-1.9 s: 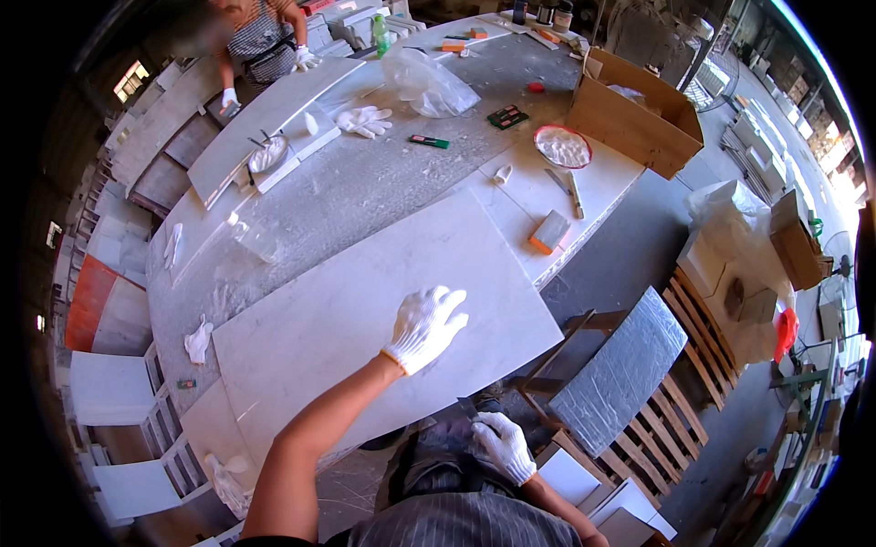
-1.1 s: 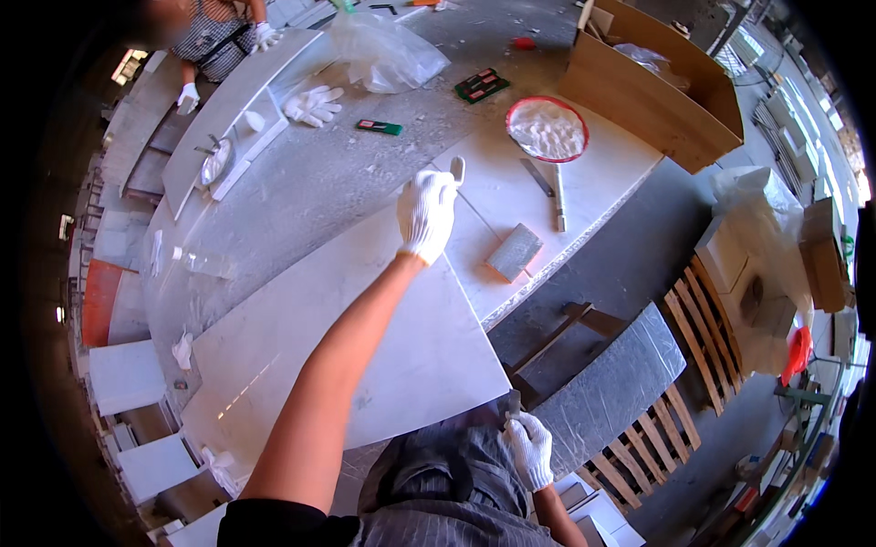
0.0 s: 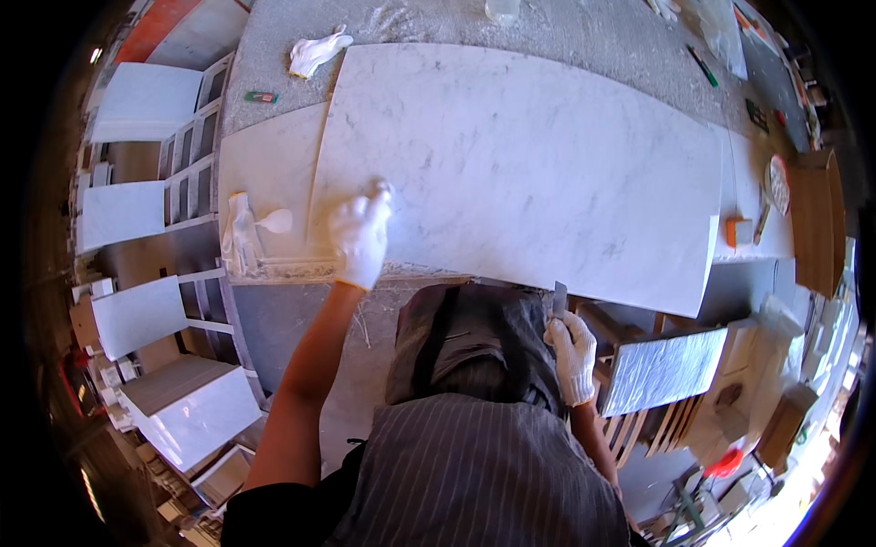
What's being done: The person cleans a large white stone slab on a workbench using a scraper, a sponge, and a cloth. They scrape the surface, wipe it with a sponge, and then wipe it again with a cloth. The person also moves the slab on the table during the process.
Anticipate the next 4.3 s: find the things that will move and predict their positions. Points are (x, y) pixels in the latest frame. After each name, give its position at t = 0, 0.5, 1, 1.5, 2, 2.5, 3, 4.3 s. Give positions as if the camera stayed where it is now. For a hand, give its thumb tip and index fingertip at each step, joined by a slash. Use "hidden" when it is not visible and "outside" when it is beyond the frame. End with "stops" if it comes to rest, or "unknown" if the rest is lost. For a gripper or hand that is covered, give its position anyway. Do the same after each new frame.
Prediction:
metal scraper blade: (560, 298) (555, 290) (556, 295) (550, 294) (559, 298) (558, 301) (569, 300) (594, 304)
small curled sanding pad: (382, 189) (422, 179) (460, 222) (458, 230) (455, 219) (453, 229) (389, 209) (463, 210)
left hand: (394, 213)/(396, 196) (419, 212)/(437, 185) (441, 237)/(460, 214) (436, 241)/(458, 224) (436, 234)/(455, 214) (436, 236)/(449, 220) (387, 230)/(392, 212) (442, 231)/(449, 214)
right hand: (559, 322)/(553, 320) (550, 317)/(546, 311) (550, 322)/(546, 314) (551, 323)/(548, 315) (555, 327)/(553, 320) (558, 329)/(556, 322) (566, 329)/(562, 321) (588, 331)/(584, 324)

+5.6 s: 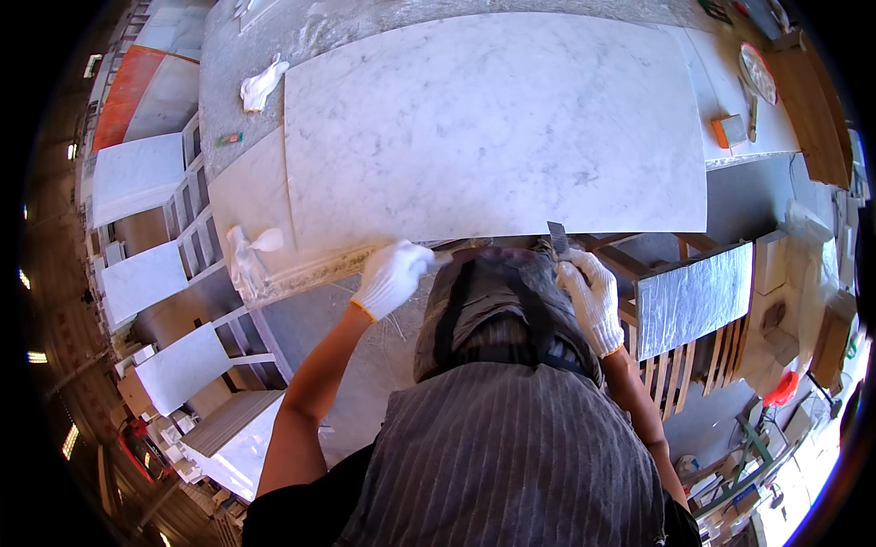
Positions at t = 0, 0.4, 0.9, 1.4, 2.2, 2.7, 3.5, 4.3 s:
metal scraper blade: (558, 238) (553, 237) (562, 235) (555, 233) (547, 237) (545, 237) (535, 253) (545, 256)
small curled sanding pad: (437, 258) (413, 192) (445, 215) (434, 209) (437, 205) (477, 248) (400, 182) (447, 209)
left hand: (420, 260)/(424, 251) (417, 215)/(416, 209) (437, 234)/(437, 226) (431, 227)/(429, 217) (432, 222)/(430, 216) (462, 257)/(462, 249) (401, 198)/(401, 189) (435, 223)/(440, 218)
right hand: (564, 268)/(560, 260) (559, 267)/(556, 259) (565, 264)/(561, 258) (559, 263)/(556, 255) (553, 263)/(549, 258) (551, 265)/(548, 257) (544, 278)/(542, 268) (543, 286)/(538, 281)

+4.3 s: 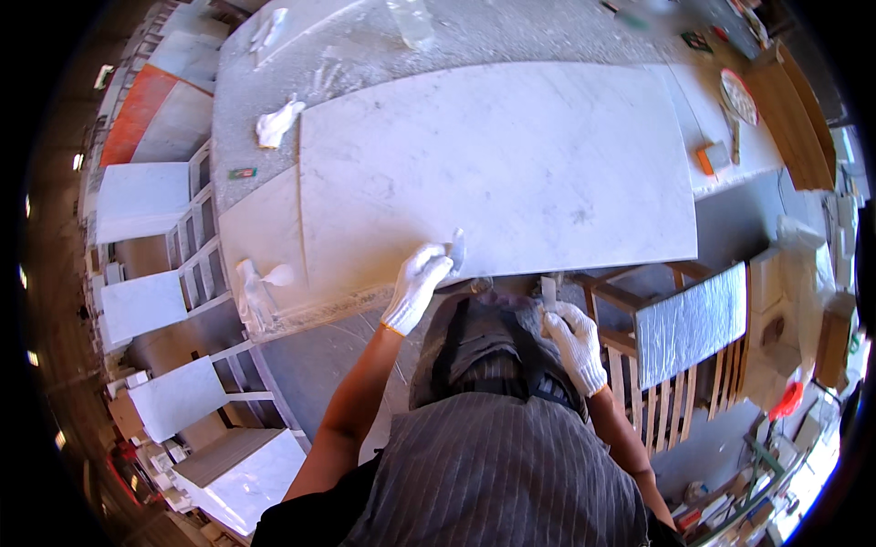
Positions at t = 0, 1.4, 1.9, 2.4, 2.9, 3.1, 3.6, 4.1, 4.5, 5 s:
metal scraper blade: (549, 291) (560, 268) (567, 290) (532, 262) (667, 168) (706, 130) (664, 129) (649, 133) (700, 109) (743, 118)
small curled sanding pad: (457, 249) (540, 264) (544, 286) (516, 256) (656, 167) (693, 132) (688, 111) stops
left hand: (445, 262)/(449, 257) (451, 193)/(449, 166) (391, 115)/(371, 99) (480, 268)/(486, 243) (400, 229)/(390, 207) (408, 222)/(393, 200) (479, 286)/(459, 256) (476, 296)/(459, 268) (458, 314)/(452, 285) (452, 313)/(446, 286)
right hand: (548, 318)/(542, 315) (556, 293)/(548, 293) (558, 311)/(548, 313) (531, 286)/(530, 285) (663, 189)/(653, 188) (699, 147)/(691, 145) (666, 147)/(657, 146) (655, 151)/(645, 154) (708, 128)/(707, 120) (748, 130)/(746, 128)

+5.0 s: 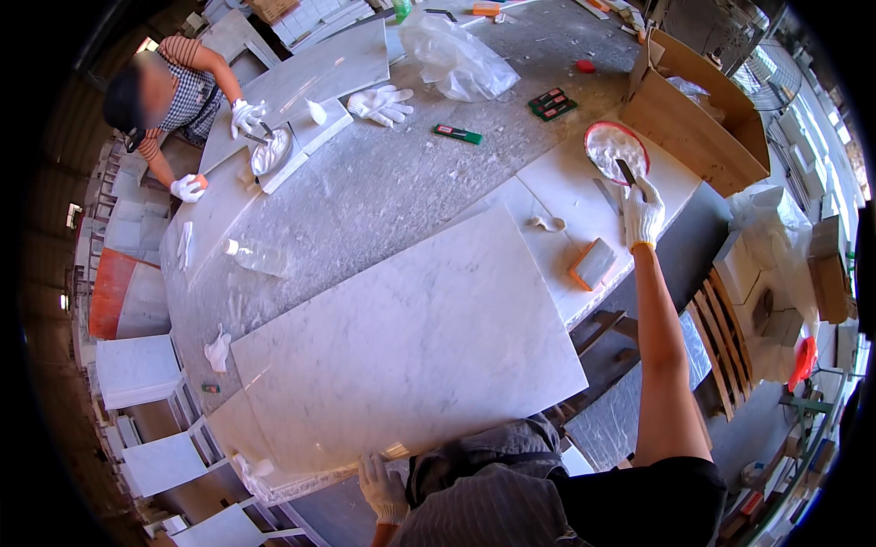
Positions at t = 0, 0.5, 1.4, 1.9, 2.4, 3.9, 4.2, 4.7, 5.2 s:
metal scraper blade: (626, 172) (622, 168) (621, 172) (635, 172) (541, 225) (288, 330) (280, 330) (287, 340) (300, 370)
small white glue bottle: (261, 468) (261, 468) (261, 468) (261, 468) (261, 468) (261, 468) (259, 464) (256, 453) (250, 452)
left hand: (391, 475)/(377, 458) (393, 476)/(372, 459) (392, 475)/(373, 459) (398, 472)/(379, 455) (399, 467)/(382, 454) (287, 474)/(272, 473) (284, 472)/(273, 468) (282, 465)/(275, 464) (272, 447)/(260, 448)
right hand: (635, 186)/(634, 180) (632, 177)/(632, 172) (630, 182)/(629, 176) (639, 187)/(638, 179) (557, 241)/(555, 227) (298, 337)/(299, 329) (291, 335)/(291, 326) (298, 359)/(298, 355) (307, 385)/(310, 382)

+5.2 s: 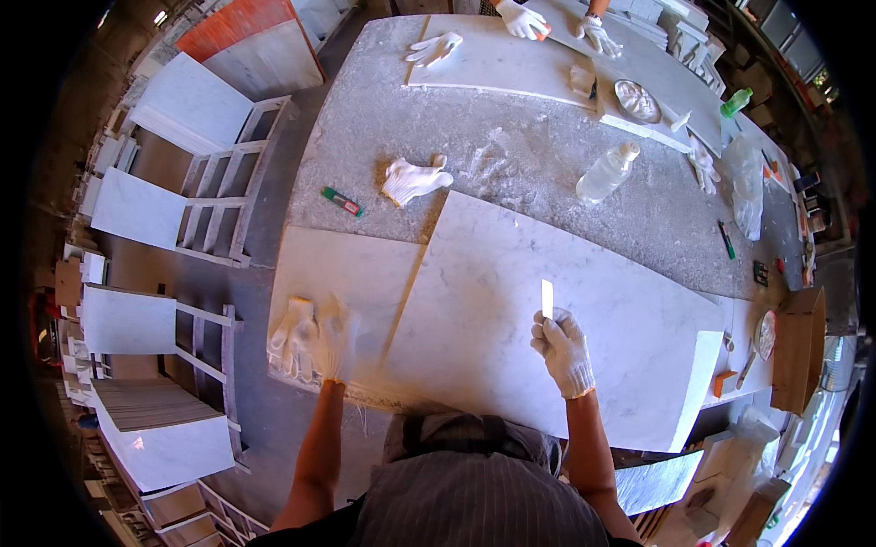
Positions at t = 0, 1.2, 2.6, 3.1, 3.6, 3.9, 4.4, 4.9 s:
metal scraper blade: (547, 298) (518, 232) (517, 224) (538, 244) (543, 276) (534, 272) stops
small white glue bottle: (333, 315) (460, 272) (459, 273) (459, 265) (460, 278) (459, 265) (485, 234) (496, 222)
left hand: (349, 322)/(328, 309) (466, 293)/(455, 275) (472, 288)/(460, 273) (470, 276)/(461, 265) (473, 278)/(475, 259) (469, 268)/(470, 254) (468, 243)/(476, 224) (477, 232)/(485, 216)
right hand: (550, 320)/(543, 316) (526, 253)/(526, 234) (527, 247)/(521, 225) (539, 268)/(536, 241) (537, 296)/(538, 272) (535, 298)/(537, 273) (533, 304)/(539, 282) (536, 303)/(541, 280)

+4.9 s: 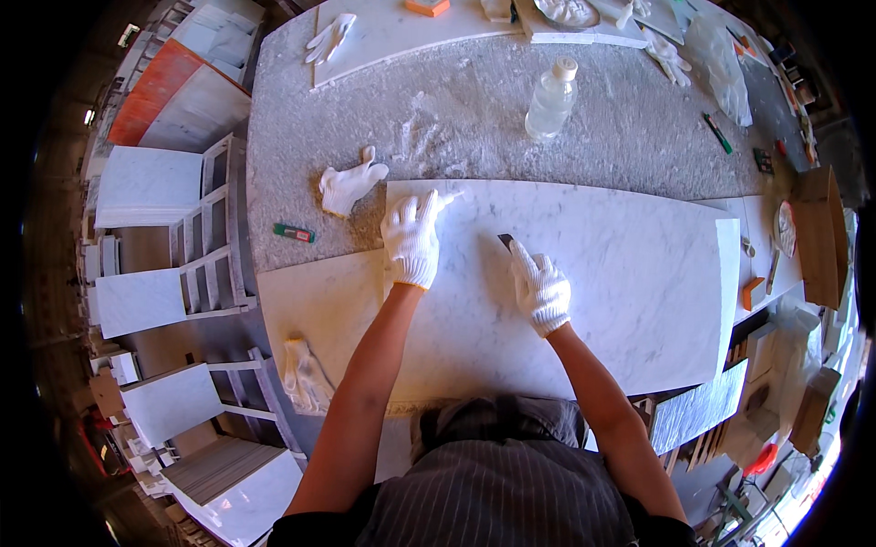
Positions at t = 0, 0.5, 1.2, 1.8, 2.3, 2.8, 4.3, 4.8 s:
small white glue bottle: (438, 204) (441, 202) (442, 201) (441, 201) (376, 257) (343, 319) (336, 317) (336, 317)
left hand: (431, 213)/(432, 194) (429, 215)/(434, 192) (428, 215)/(436, 192) (432, 214)/(435, 194) (389, 261)/(367, 254) (354, 305)/(348, 304) (478, 224)/(453, 180) (480, 211)/(472, 179)

